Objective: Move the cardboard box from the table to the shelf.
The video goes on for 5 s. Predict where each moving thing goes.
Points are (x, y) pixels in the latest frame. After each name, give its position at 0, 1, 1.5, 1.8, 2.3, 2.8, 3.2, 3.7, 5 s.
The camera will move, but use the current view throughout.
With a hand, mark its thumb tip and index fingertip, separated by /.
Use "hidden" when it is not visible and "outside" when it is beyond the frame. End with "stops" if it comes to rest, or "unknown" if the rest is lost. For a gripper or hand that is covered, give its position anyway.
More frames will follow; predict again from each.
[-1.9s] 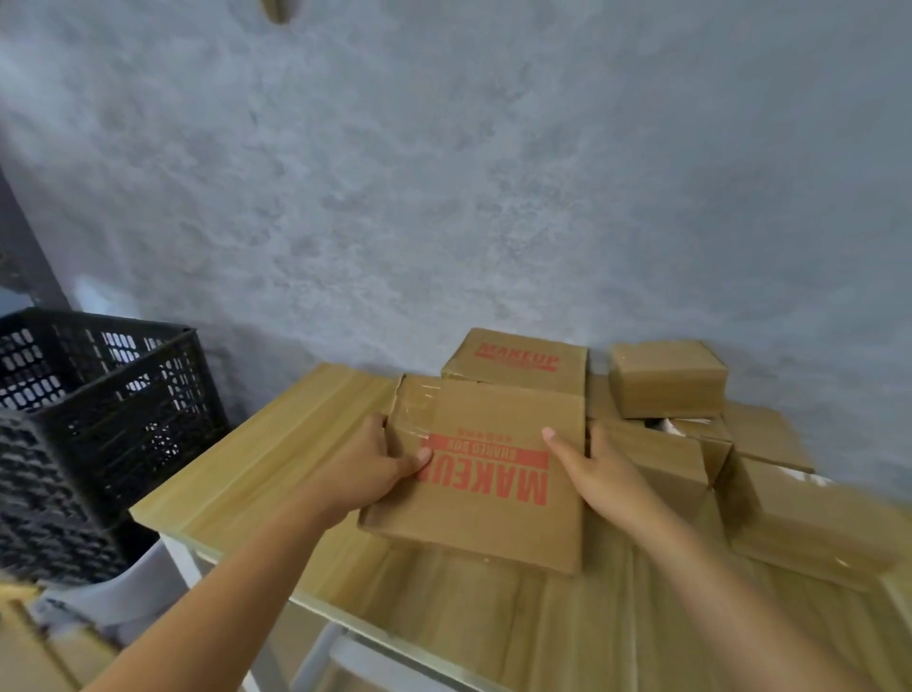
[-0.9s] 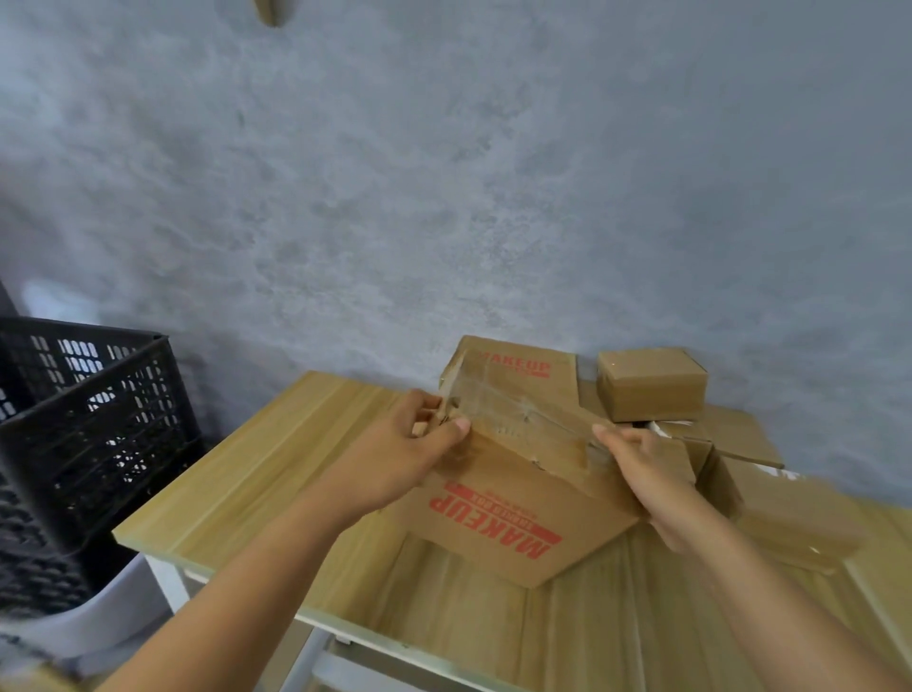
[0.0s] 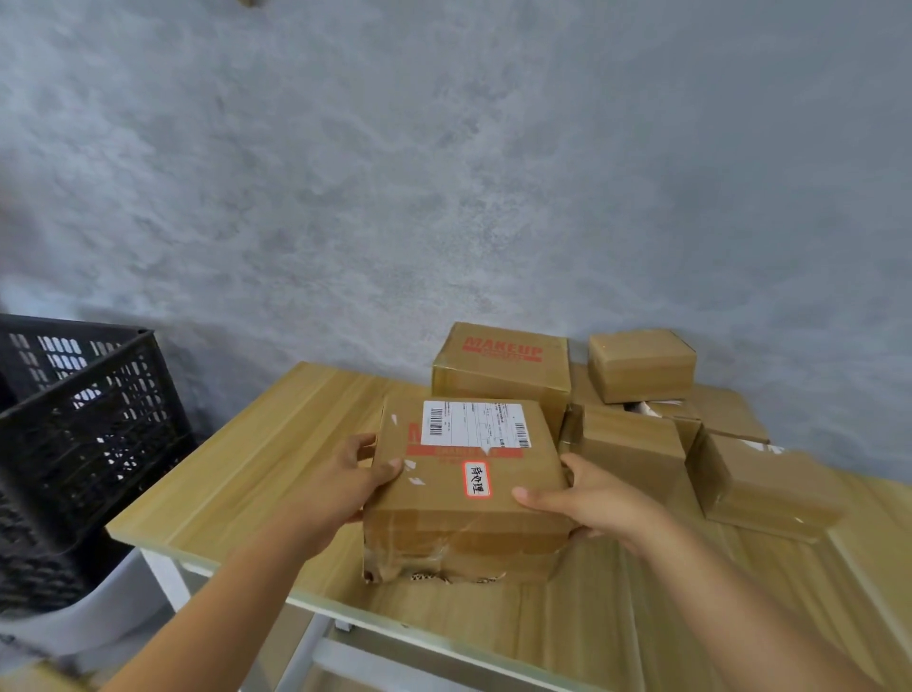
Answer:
large cardboard MAKEUP box with 待处理 sticker: (465, 488) (471, 530) (457, 506) (456, 504) (457, 508) (468, 511) outside hidden hidden
left hand: (404, 457)/(389, 433) (444, 458)/(407, 396) (430, 455)/(393, 482) (427, 457)/(406, 477) (435, 459)/(410, 467) (442, 482)/(425, 465) (674, 641)/(617, 559) unknown
right hand: (510, 493)/(531, 466) (524, 467)/(529, 428) (484, 469)/(492, 480) (473, 456)/(507, 459) (481, 470)/(495, 460) (497, 503)/(522, 482) outside/(844, 663) unknown

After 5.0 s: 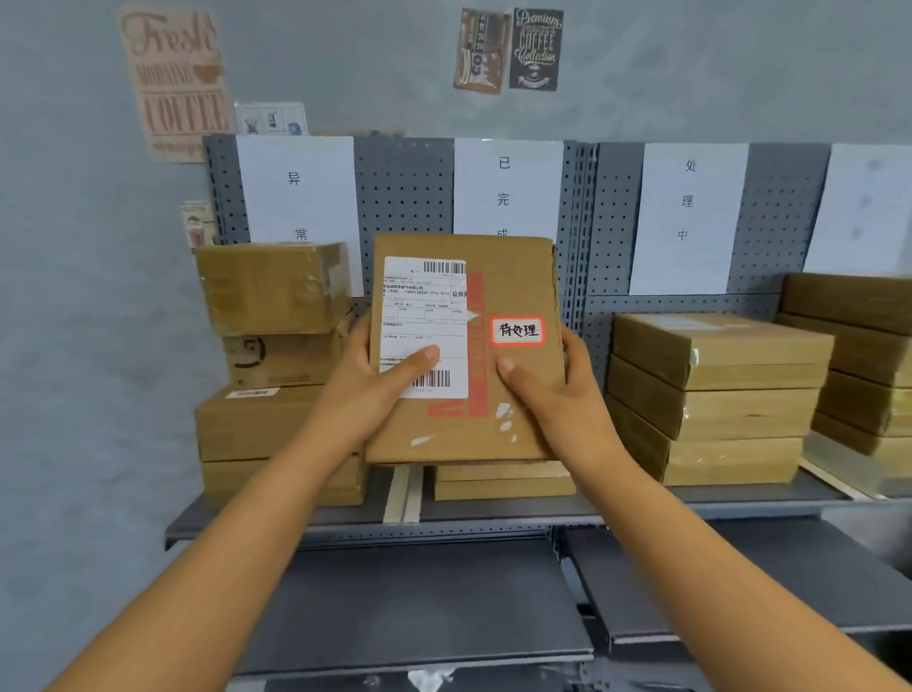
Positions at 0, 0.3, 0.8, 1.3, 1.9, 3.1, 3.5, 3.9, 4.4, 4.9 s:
large cardboard MAKEUP box with 待处理 sticker: (465, 350) (587, 317) (721, 251) outside outside outside outside outside hidden hidden
left hand: (439, 348)/(405, 307) (561, 318)/(511, 284) (681, 250)/(648, 225) (865, 214)/(804, 199) outside outside/(855, 205) outside/(907, 215) (888, 295)/(858, 281) (869, 329)/(842, 316) outside
right hand: (502, 362)/(543, 322) (614, 332)/(638, 297) (733, 264)/(747, 240) (904, 228)/(910, 208) outside outside outside (893, 305)/(868, 276) (865, 330)/(836, 298) (629, 585)/(553, 529)

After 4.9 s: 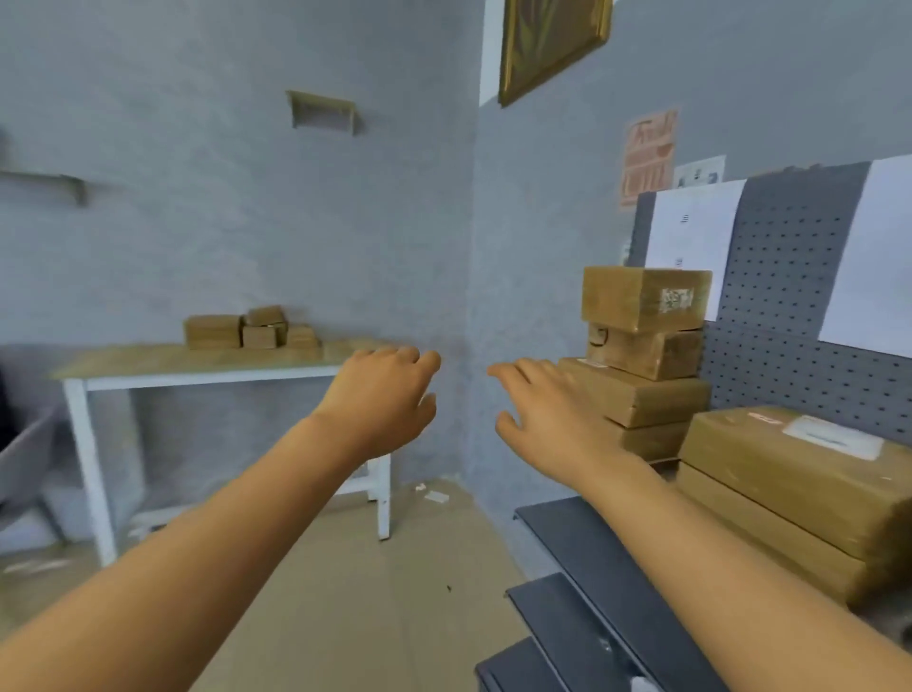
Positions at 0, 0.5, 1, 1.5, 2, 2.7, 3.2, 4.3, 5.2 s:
large cardboard MAKEUP box with 已完成 sticker: (214, 331) (214, 331) (214, 331) (214, 331) (214, 331) (214, 331) (209, 330) (198, 320) (178, 324)
left hand: (435, 385)/(430, 360) (277, 344)/(272, 328) (211, 320)/(206, 309) (201, 303)/(198, 297) (216, 300)/(213, 296) (194, 298)/(193, 295) (193, 317)/(184, 316) (176, 313)/(176, 323) (164, 314)/(167, 321)
right hand: (508, 407)/(495, 369) (319, 352)/(312, 334) (247, 328)/(239, 315) (239, 315)/(234, 305) (245, 299)/(239, 291) (221, 303)/(219, 297) (221, 318)/(230, 314) (212, 307)/(221, 308) (188, 301)/(191, 311)

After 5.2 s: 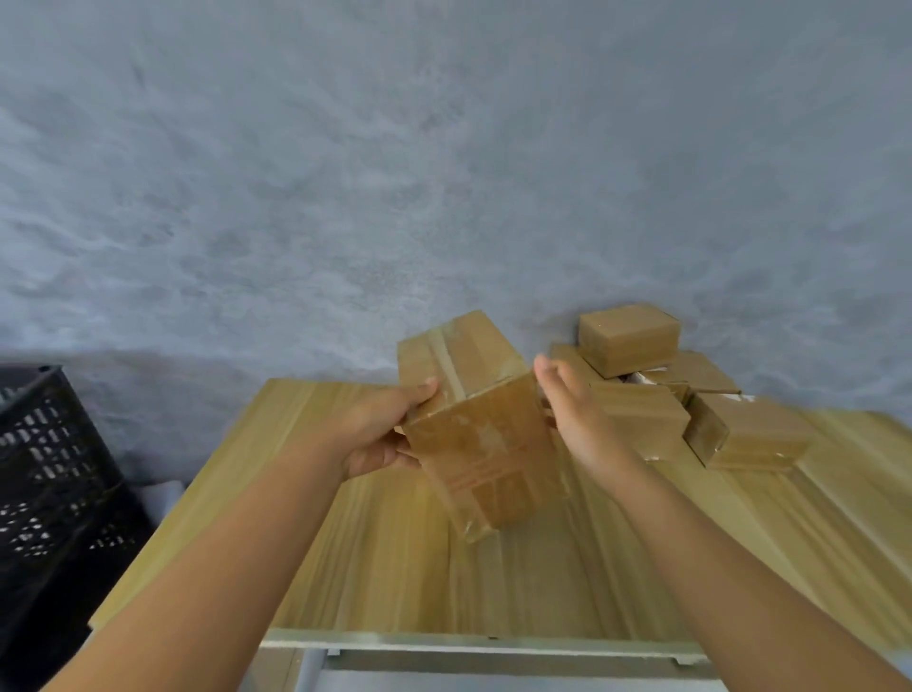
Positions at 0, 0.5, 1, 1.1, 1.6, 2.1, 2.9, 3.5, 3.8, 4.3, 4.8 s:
large cardboard MAKEUP box with 已完成 sticker: (477, 424) (482, 456) (514, 470) (511, 471) (501, 468) (514, 452) (519, 440) (563, 492) (689, 521) hidden hidden
left hand: (438, 385)/(447, 415) (476, 392)/(446, 424) (473, 451)/(453, 450) (464, 442)/(457, 430) (470, 448)/(432, 463) (462, 417)/(427, 412) (479, 404)/(449, 414) (507, 481)/(480, 447) (601, 485)/(572, 448) unknown
right hand: (533, 357)/(525, 382) (478, 439)/(464, 403) (529, 453)/(550, 412) (540, 452)/(563, 426) (531, 434)/(559, 378) (547, 430)/(571, 422) (556, 424)/(552, 410) (613, 548)/(642, 496) (777, 623)/(836, 538) unknown

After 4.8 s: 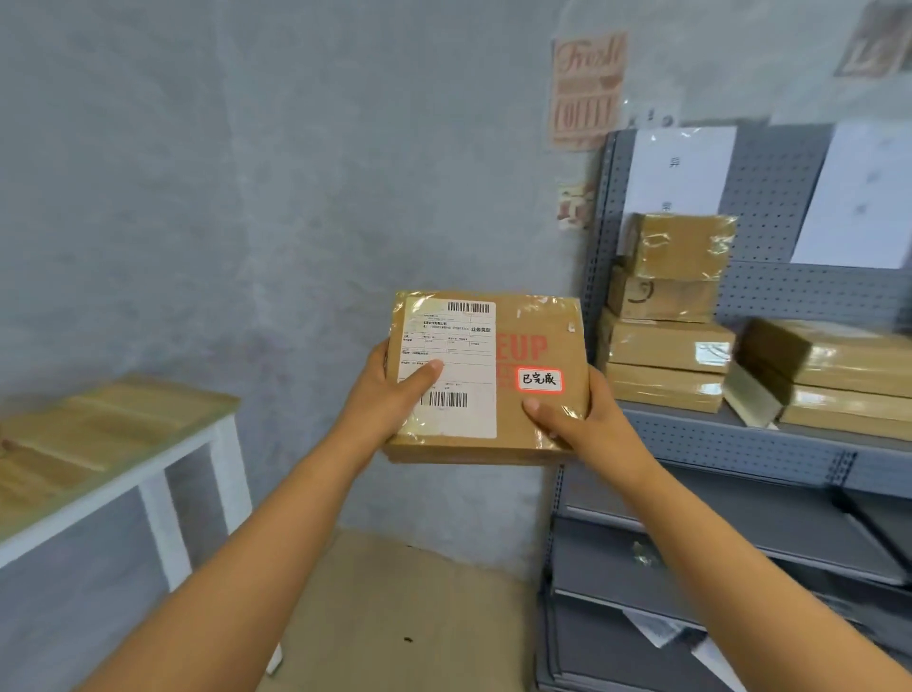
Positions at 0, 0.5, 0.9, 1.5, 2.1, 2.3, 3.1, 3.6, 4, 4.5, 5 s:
large cardboard MAKEUP box with 已完成 sticker: (486, 377) (685, 321) (863, 305) outside (895, 286) (873, 298) (854, 304) (857, 302) (857, 302) (857, 302) hidden
left hand: (439, 359)/(416, 340) (647, 302)/(620, 287) (822, 283)/(776, 271) outside/(875, 268) (868, 267)/(832, 270) (852, 267)/(826, 285) (828, 269)/(811, 286) (827, 247)/(805, 247) (831, 274)/(820, 265) (791, 347)/(775, 335) (633, 408)/(606, 390)
right hand: (529, 404)/(555, 367) (728, 343)/(754, 317) outside outside outside outside (897, 277)/(907, 291) outside (871, 285)/(858, 267) (826, 356)/(809, 343) (664, 386)/(634, 356)

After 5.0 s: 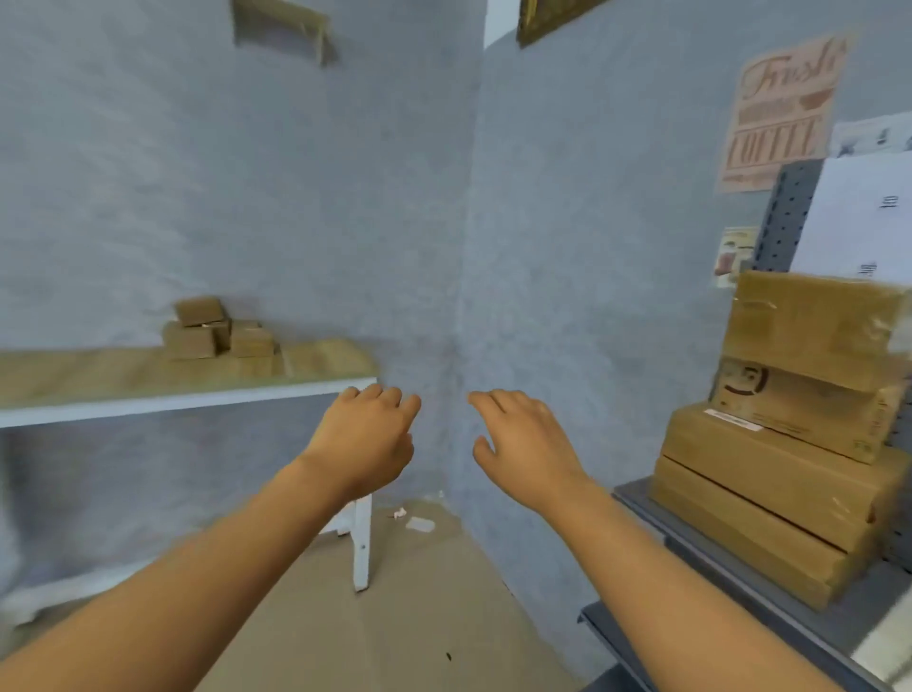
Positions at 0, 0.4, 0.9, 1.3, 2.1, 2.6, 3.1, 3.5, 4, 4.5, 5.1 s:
small brown cardboard box with barcode label: (200, 310) (200, 310) (200, 310) (200, 310) (200, 310) (193, 309) (197, 317) (197, 315) (183, 297) (171, 283) (175, 292)
left hand: (408, 425)/(409, 403) (202, 377)/(207, 364) (173, 336)/(174, 326) (154, 319)/(154, 313) (153, 311)/(153, 307) (152, 311)/(151, 308) (149, 311)/(149, 309) (145, 310)/(145, 307) (150, 292)/(147, 297) (156, 275)/(155, 281) (157, 300)/(151, 277)
right hand: (482, 430)/(471, 390) (281, 384)/(271, 353) (240, 344)/(236, 336) (202, 331)/(198, 322) (195, 317)/(192, 309) (204, 302)/(215, 301) (190, 298)/(218, 309) (187, 302)/(210, 313) (180, 284)/(197, 296) (175, 274)/(186, 285) (181, 275)/(183, 290)

